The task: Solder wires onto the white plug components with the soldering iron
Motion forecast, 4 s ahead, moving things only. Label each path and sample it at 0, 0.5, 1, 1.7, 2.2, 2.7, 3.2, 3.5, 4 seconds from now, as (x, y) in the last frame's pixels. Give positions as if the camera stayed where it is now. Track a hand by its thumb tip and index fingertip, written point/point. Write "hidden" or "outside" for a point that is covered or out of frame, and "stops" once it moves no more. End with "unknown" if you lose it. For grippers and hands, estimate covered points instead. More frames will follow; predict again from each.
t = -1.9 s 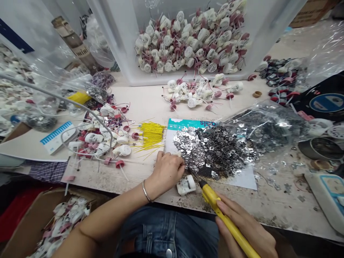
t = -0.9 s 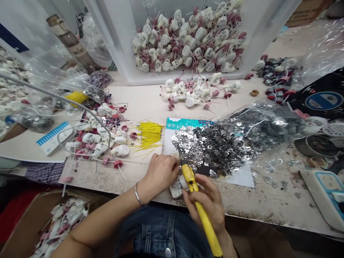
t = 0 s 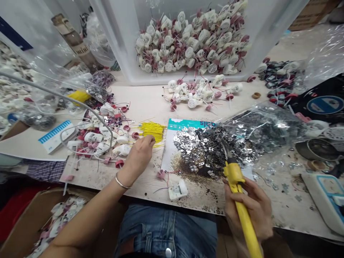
yellow soldering iron: (236, 187) (243, 195) (215, 202) (208, 200) (218, 198) (212, 189) (204, 177) (196, 179) (188, 186)
white plug with pink cap: (178, 190) (178, 190) (178, 190) (178, 190) (178, 190) (178, 190) (184, 182) (182, 186) (179, 188)
left hand: (155, 144)/(157, 145) (213, 173)/(207, 176) (172, 163)/(175, 166) (178, 164)/(177, 168) (177, 165)/(176, 166) (190, 174)/(193, 174) (174, 194)/(178, 192) (178, 185)/(180, 189) (178, 188)/(181, 190)
right hand: (223, 186)/(226, 192) (231, 192)/(236, 204) (216, 214)/(224, 201) (214, 213)/(210, 200) (215, 209)/(232, 201) (194, 192)/(201, 203) (193, 180)/(197, 187) (186, 184)/(193, 192) (188, 194)/(183, 199)

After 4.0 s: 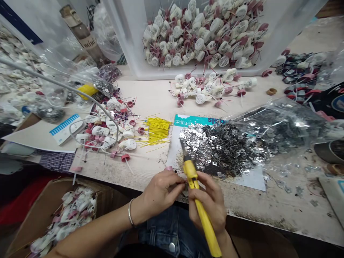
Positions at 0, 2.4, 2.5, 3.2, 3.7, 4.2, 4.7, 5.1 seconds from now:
yellow soldering iron: (194, 183) (199, 179) (195, 177) (219, 179) (246, 192) (228, 182) (213, 174) (191, 159)
white plug with pink cap: (184, 184) (185, 174) (183, 175) hidden hidden hidden hidden hidden
left hand: (183, 185)/(187, 187) (180, 180)/(179, 183) (183, 185)/(179, 180) (111, 188)/(110, 182) (196, 167)/(194, 166) (190, 164)/(190, 163) (179, 156)/(179, 154) (178, 154)/(180, 158)
right hand: (193, 191)/(189, 196) (193, 185)/(192, 188) (191, 182)/(190, 184) (208, 181)/(215, 190) (231, 189)/(237, 203) unknown

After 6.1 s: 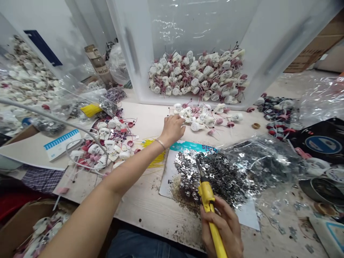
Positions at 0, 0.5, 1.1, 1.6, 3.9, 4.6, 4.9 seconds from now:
yellow soldering iron: (209, 204) (215, 212) (193, 210) (198, 212) hidden hidden hidden
white plug with pink cap: hidden hidden (176, 218) (179, 218) (183, 210) (184, 211) (183, 214)
left hand: (185, 128)/(185, 124) (187, 117)/(185, 118) (170, 197)/(169, 210) (165, 240)/(157, 231) (177, 214)/(176, 220) (178, 212)/(178, 219) (175, 223)/(178, 214)
right hand: (203, 208)/(202, 213) (209, 219)/(210, 226) (188, 215)/(189, 223) (190, 216)/(193, 224) unknown

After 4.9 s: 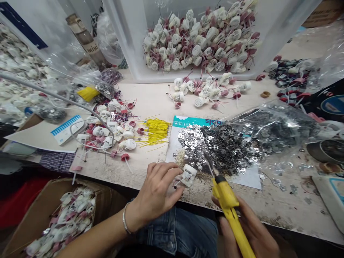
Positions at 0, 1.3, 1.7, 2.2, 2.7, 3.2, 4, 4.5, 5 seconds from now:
yellow soldering iron: hidden (212, 198) (206, 193) (210, 192) (205, 180) (200, 165) (203, 185) (206, 201) (215, 190)
white plug with pink cap: (188, 176) (181, 178) (179, 178) (179, 179) (182, 180) (179, 176) stops
thin yellow wire: hidden hidden hidden hidden hidden (165, 143) (180, 162) (182, 162) (175, 161)
left hand: (181, 186)/(183, 178) (174, 162)/(174, 165) (174, 160)/(175, 164) (174, 160)/(175, 165) (175, 163)/(176, 168) (162, 147)/(162, 148) (177, 162)/(178, 165) (178, 161)/(178, 166) (170, 161)/(173, 163)

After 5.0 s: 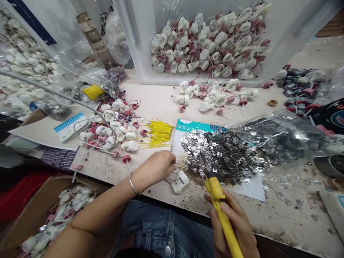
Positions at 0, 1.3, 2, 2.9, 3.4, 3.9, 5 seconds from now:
yellow soldering iron: (218, 200) (203, 177) (203, 192) hidden hidden (225, 217) (208, 181)
white plug with pink cap: (180, 181) (184, 177) (184, 180) (187, 180) (187, 180) (187, 180) hidden
left hand: (172, 166)/(174, 167) (176, 182)/(178, 183) (178, 189)/(181, 191) (182, 188)/(183, 192) (183, 188)/(184, 193) (184, 187)/(183, 192) (130, 192)/(134, 178)
right hand: (211, 212)/(215, 208) (184, 184)/(194, 188) (199, 198)/(200, 210) unknown

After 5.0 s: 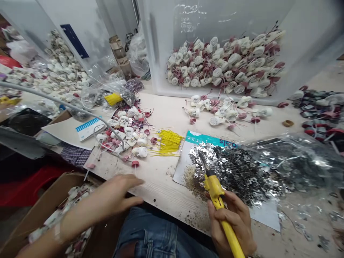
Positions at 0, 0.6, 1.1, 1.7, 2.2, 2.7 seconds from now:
yellow soldering iron: (217, 198) (237, 217) (217, 190) (202, 189) (216, 195) (206, 193)
white plug with pink cap: (193, 112) (199, 107) (191, 195) (188, 192) (197, 196) (192, 198)
left hand: (138, 197)/(142, 183) (200, 112)/(196, 109) (194, 178)/(199, 208) (164, 174)/(173, 195) (181, 216)/(190, 201) (173, 195)/(179, 194)
right hand: (210, 204)/(214, 218) (230, 222)/(232, 241) (206, 199)/(215, 212) (197, 196)/(197, 201) (204, 199)/(210, 210) (202, 200)/(204, 207)

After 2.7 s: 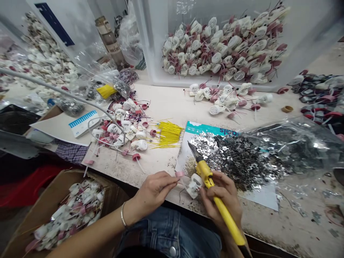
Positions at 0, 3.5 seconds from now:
yellow soldering iron: (209, 181) (232, 204)
left hand: (176, 185)/(181, 184) (188, 173)/(188, 175)
right hand: (204, 188)/(207, 194) (225, 215)/(225, 217)

